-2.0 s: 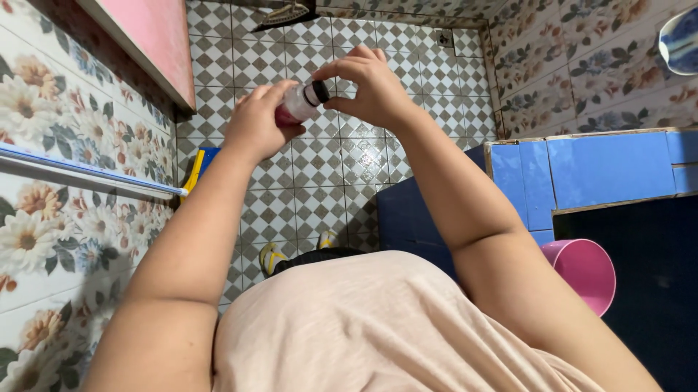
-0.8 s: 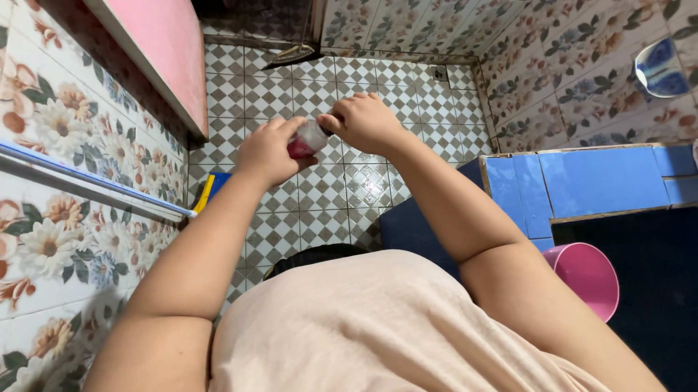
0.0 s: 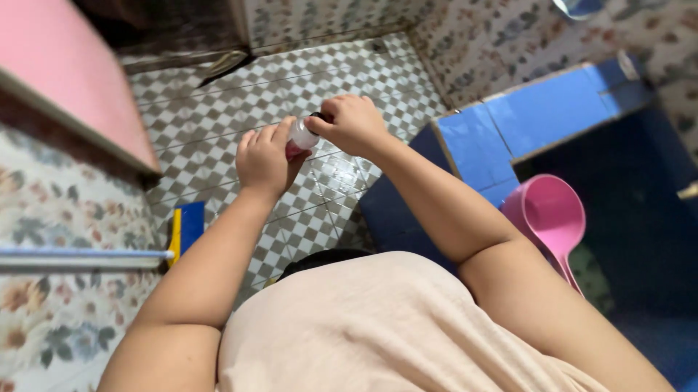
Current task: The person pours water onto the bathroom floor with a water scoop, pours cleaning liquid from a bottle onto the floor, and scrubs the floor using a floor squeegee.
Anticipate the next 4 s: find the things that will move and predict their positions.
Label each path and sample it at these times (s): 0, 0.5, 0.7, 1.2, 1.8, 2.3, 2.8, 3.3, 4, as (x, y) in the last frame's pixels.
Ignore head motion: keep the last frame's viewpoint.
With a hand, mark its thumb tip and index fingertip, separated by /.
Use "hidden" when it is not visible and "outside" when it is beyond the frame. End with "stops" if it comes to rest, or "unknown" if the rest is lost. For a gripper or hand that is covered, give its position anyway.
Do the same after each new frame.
clear bottle of pink cleaner with black cap: (300, 138) (390, 109) (427, 102) (480, 108) (492, 121) stops
blue and yellow long-handled floor squeegee: (85, 254) (85, 254) (85, 254) (85, 254) (85, 254) (85, 254) (85, 254) outside outside
left hand: (308, 154)/(293, 119) (399, 132)/(385, 94) (431, 124)/(423, 92) (476, 130)/(475, 96) (446, 116)/(444, 79) (250, 118)/(230, 109) outside outside (76, 220)/(71, 218)
right hand: (306, 121)/(328, 126) (432, 98)/(437, 111) (464, 120)/(470, 118) (463, 155)/(473, 147) (474, 126)/(489, 114) (300, 105)/(297, 75) (40, 175)/(32, 125) outside outside

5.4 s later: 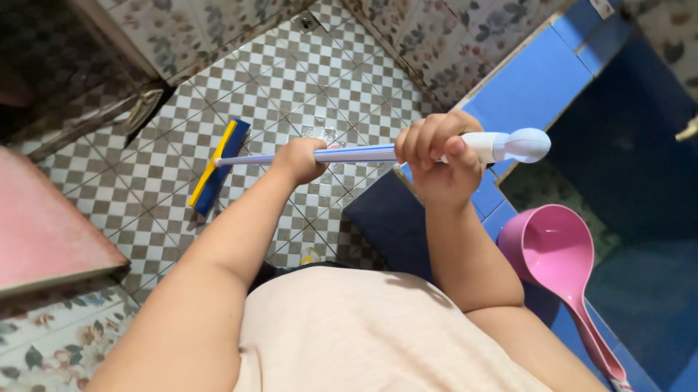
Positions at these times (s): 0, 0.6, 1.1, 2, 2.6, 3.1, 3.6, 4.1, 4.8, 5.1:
blue and yellow long-handled floor squeegee: (322, 156) (333, 126) (314, 113) (320, 206) (289, 136) (292, 101) (298, 123) (302, 80) (282, 189) (285, 168)
left hand: (329, 158)/(326, 155) (348, 132)/(334, 138) (329, 127)/(323, 129) (338, 237)/(337, 230) (304, 172)/(305, 168) (311, 131)/(311, 129) (310, 154)/(308, 154) (312, 109)/(317, 104) (279, 226)/(285, 222) (284, 203)/(285, 197)
right hand: (459, 143)/(439, 156) (557, 152)/(467, 134) (450, 110)/(421, 127) (447, 339)/(409, 335) (313, 208)/(296, 230) (307, 129)/(288, 157) (276, 166)/(250, 185) (288, 90)/(266, 113) (224, 341)/(202, 332) (228, 279)/(207, 279)

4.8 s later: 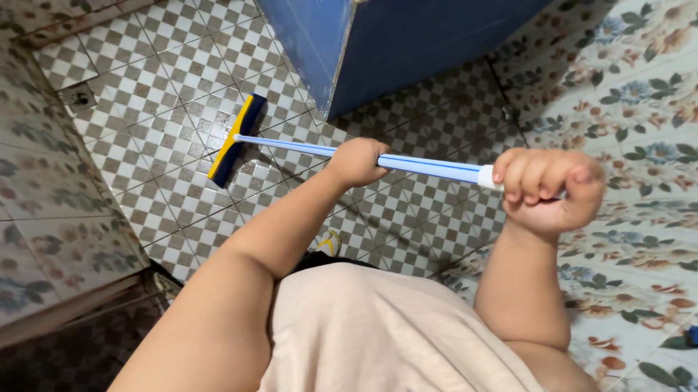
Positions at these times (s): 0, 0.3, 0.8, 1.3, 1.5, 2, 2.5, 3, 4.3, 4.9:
blue and yellow long-handled floor squeegee: (358, 157) (329, 150) (183, 89) (264, 102) (290, 116) (217, 49) (290, 92) (372, 173) (370, 152) (233, 91)
left hand: (389, 169)/(386, 164) (360, 164)/(353, 162) (227, 113)/(229, 110) (313, 127)/(315, 123) (330, 142)/(335, 136) (251, 79)/(258, 70) (319, 122)/(327, 101) (408, 204)/(416, 191) (405, 176)/(404, 166) (261, 108)/(257, 98)
right hand: (580, 170)/(545, 199) (513, 173)/(491, 198) (275, 111)/(270, 140) (417, 148)/(393, 182) (464, 189)/(430, 209) (268, 102)/(265, 105) (382, 143)/(372, 159) (654, 319)/(602, 317) (569, 206)/(556, 204) (324, 106)/(337, 117)

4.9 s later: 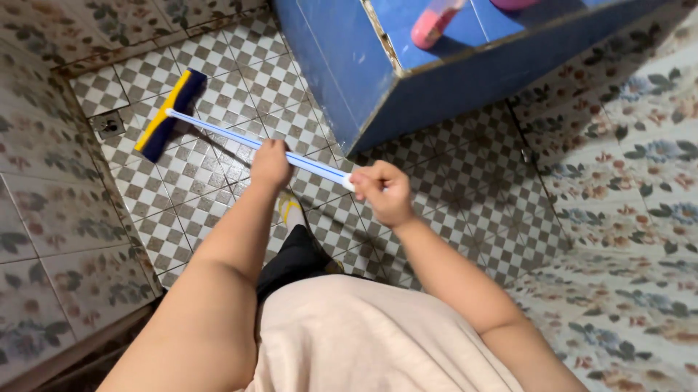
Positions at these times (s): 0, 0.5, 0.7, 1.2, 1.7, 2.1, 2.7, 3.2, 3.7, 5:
blue and yellow long-handled floor squeegee: (268, 151) (300, 78) (311, 67) (249, 31) (206, 26) outside (290, 69) (250, 114) (434, 130) (366, 172)
left hand: (289, 160)/(287, 150) (340, 95)/(340, 86) (353, 88)/(358, 78) (302, 45)/(295, 61) (249, 48)/(249, 49) (320, 14)/(320, 13) (341, 62)/(329, 75) (288, 96)/(281, 108) (464, 127)/(458, 124) (405, 163)/(395, 162)
right hand: (360, 178)/(372, 190) (470, 42)/(460, 62) (513, 7)/(497, 39) outside outside outside outside (367, 25)/(385, 59) outside (625, 56)/(581, 74)

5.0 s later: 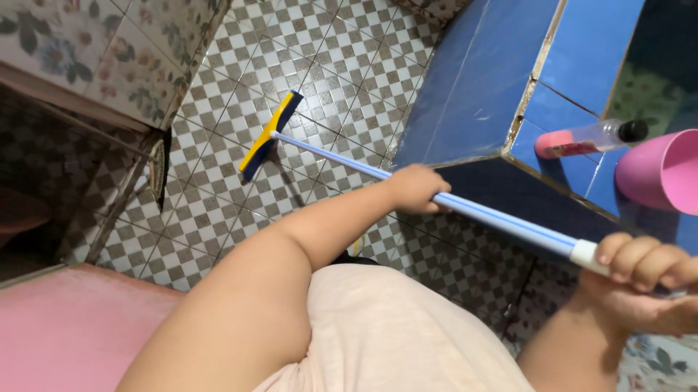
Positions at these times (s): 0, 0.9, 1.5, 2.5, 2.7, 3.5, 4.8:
blue and yellow long-handled floor squeegee: (414, 187) (382, 181) (507, 264) (399, 198) (469, 233) (494, 261) (427, 250)
left hand: (446, 212)/(438, 204) (395, 178)/(383, 177) (524, 283)/(521, 276) (407, 198)/(407, 192) (478, 239)/(478, 229) (512, 270)/(503, 260) (454, 268)/(447, 260)
right hand: outside/(654, 278) (574, 237)/(544, 258) outside (576, 260)/(558, 281) outside/(693, 350) outside outside

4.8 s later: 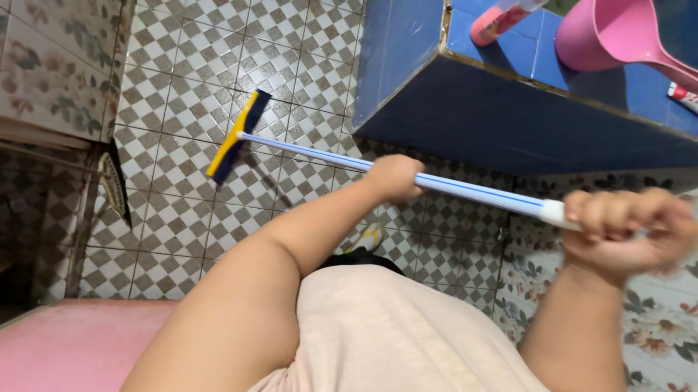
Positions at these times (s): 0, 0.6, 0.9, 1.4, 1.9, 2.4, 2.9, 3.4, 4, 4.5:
blue and yellow long-handled floor squeegee: (393, 174) (369, 193) (486, 216) (513, 226) (447, 213) (464, 219) (477, 198) (471, 196) (347, 223) (446, 236)
left hand: (425, 188)/(418, 183) (382, 189)/(373, 189) (514, 210)/(496, 209) (546, 232)/(531, 231) (458, 208)/(446, 209) (478, 211)/(468, 209) (478, 197)/(481, 189) (469, 200)/(471, 189) (363, 209)/(355, 206) (467, 232)/(462, 226)
right hand: (687, 209)/(630, 234) (531, 218)/(530, 238) outside outside (656, 262)/(628, 274) (694, 278)/(664, 291) (666, 282)/(645, 291) outside/(683, 265) (493, 231)/(490, 246) outside

